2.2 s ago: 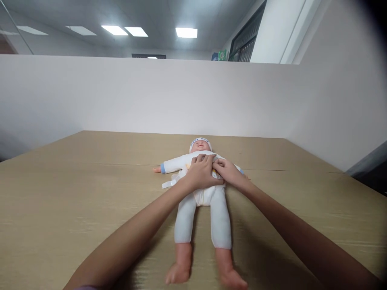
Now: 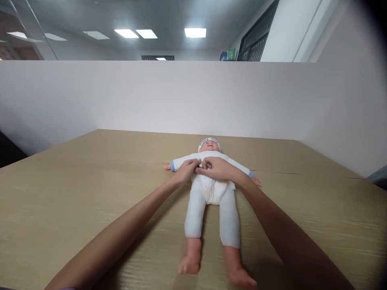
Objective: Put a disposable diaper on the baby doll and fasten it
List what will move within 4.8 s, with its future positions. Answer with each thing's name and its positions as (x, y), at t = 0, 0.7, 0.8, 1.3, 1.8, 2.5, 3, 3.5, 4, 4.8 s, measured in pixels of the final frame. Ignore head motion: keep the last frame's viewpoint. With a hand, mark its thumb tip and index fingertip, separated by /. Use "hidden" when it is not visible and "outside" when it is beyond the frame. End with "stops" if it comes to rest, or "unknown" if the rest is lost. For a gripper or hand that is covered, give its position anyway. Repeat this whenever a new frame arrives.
right hand: (197, 169)/(208, 172) (212, 166)/(213, 165) (212, 180)/(215, 178) (220, 206)/(222, 206) (219, 216)/(216, 205) (219, 214)/(217, 205) (219, 212)/(219, 207) (223, 203)/(229, 196) (222, 206)/(220, 199) (223, 201)/(221, 198)

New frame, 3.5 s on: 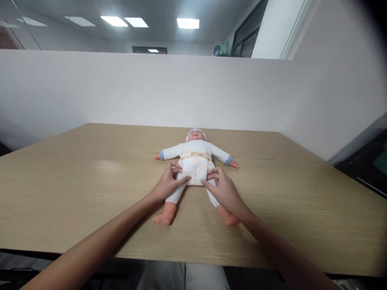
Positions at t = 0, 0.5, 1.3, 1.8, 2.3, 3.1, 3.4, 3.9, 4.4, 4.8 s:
baby doll in white outfit: (197, 168) (196, 168) (196, 168) (195, 169) (196, 168) (195, 169) (196, 170) (196, 173) (215, 212) outside
white disposable diaper: (197, 168) (196, 168) (196, 169) (196, 168) (196, 169) (196, 169) (197, 169) (197, 172) (221, 227) outside
left hand: (191, 176)/(180, 169) (192, 176)/(191, 176) (192, 174)/(191, 176) (193, 175)/(192, 176) (194, 177)/(191, 179) (179, 167)/(179, 166) (175, 161)/(172, 151) (178, 155)/(172, 154) (178, 194)/(165, 198) outside
right hand: (203, 180)/(209, 175) (202, 183)/(202, 178) (203, 179)/(203, 178) (201, 179)/(202, 181) (202, 178)/(201, 179) (211, 175)/(211, 174) (217, 166)/(219, 156) (214, 157)/(216, 151) (230, 182)/(225, 173) outside

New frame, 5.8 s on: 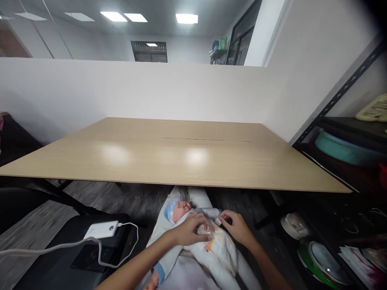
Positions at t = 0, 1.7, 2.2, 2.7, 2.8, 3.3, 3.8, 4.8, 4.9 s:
baby doll in white outfit: (203, 240) (198, 230) (195, 235) (196, 235) (197, 235) (192, 233) (201, 231) (201, 175) (200, 168)
white disposable diaper: (219, 246) hidden hidden (200, 192) stops
left hand: (213, 242)/(214, 232) (221, 250)/(220, 229) (224, 271)/(221, 244) (224, 270)/(220, 245) (224, 268)/(221, 245) (213, 251)/(220, 238) (170, 231)/(167, 212) (178, 165)/(175, 161) (179, 159)/(176, 155)

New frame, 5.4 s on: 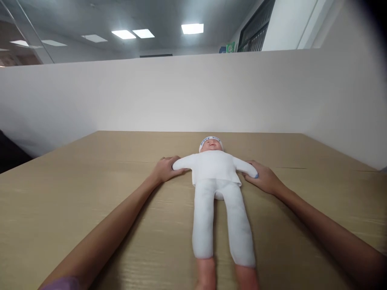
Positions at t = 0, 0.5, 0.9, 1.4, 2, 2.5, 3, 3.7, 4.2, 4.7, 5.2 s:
baby doll in white outfit: (216, 184) (214, 163) stops
left hand: (187, 169)/(181, 163) (184, 158)/(178, 154) (176, 155)/(174, 153) (170, 154)/(170, 157) (171, 155)/(170, 159) (166, 166)/(167, 167) outside unknown
right hand: (245, 173)/(242, 166) (237, 160)/(240, 154) (247, 160)/(249, 155) (258, 160)/(257, 161) (258, 160)/(256, 161) (260, 175)/(264, 166) outside unknown

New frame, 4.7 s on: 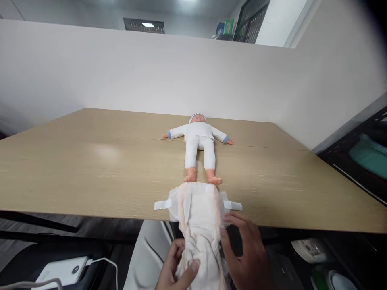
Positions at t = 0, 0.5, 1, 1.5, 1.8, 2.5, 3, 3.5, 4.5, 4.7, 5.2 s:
baby doll in white outfit: (199, 139) (199, 139) (199, 139) (200, 140) (201, 139) (196, 128) (192, 128) (195, 134) (196, 139) (196, 138) (197, 152)
white disposable diaper: (201, 234) (200, 236) (200, 226) (199, 219) (200, 215) (197, 180) (196, 162) (196, 163) (196, 163) (196, 163) (198, 150)
left hand: (197, 259)/(192, 248) (187, 229)/(194, 225) (197, 177)/(214, 173) (205, 178)/(218, 172) (212, 172)/(218, 173) (210, 124)/(212, 117) (210, 123)/(211, 117) (199, 156)/(206, 142) (177, 166)/(188, 163) (177, 161)/(188, 161) (191, 147)/(188, 150)
right hand: (222, 230)/(222, 221) (194, 217)/(190, 196) (192, 216)/(189, 196) (192, 216)/(189, 192) (192, 212)/(189, 188) (186, 157)/(185, 149) (196, 147)/(193, 147) (209, 153)/(206, 143) (220, 161)/(209, 160) (210, 171)/(206, 158) (213, 149)/(209, 152)

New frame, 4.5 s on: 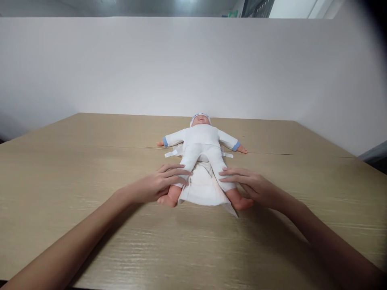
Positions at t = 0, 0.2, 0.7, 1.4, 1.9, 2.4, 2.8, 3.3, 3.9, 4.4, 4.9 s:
baby doll in white outfit: (202, 149) (202, 149) (204, 169) stops
white disposable diaper: (203, 182) (203, 182) (205, 166) (204, 166) (206, 169) (204, 169) (205, 171) (206, 170) (204, 168) (202, 168) (206, 169)
left hand: (176, 191)/(191, 187) (175, 185)/(191, 185) (195, 165)/(190, 168) (194, 144)/(189, 156) (226, 150)/(220, 149) (228, 165)/(223, 155) (226, 165)/(222, 150) (218, 152)/(218, 140) (177, 168)/(170, 166) (171, 155)/(170, 163) (195, 142)/(193, 155)
right hand: (238, 182)/(222, 181) (225, 200)/(216, 178) (228, 166)/(220, 169) (222, 152)/(220, 151) (233, 165)/(238, 165) (236, 163)/(244, 172) (214, 147)/(223, 157) (222, 173)/(216, 154) (219, 160)/(212, 152) (185, 157)/(199, 154) (189, 156)/(202, 154)

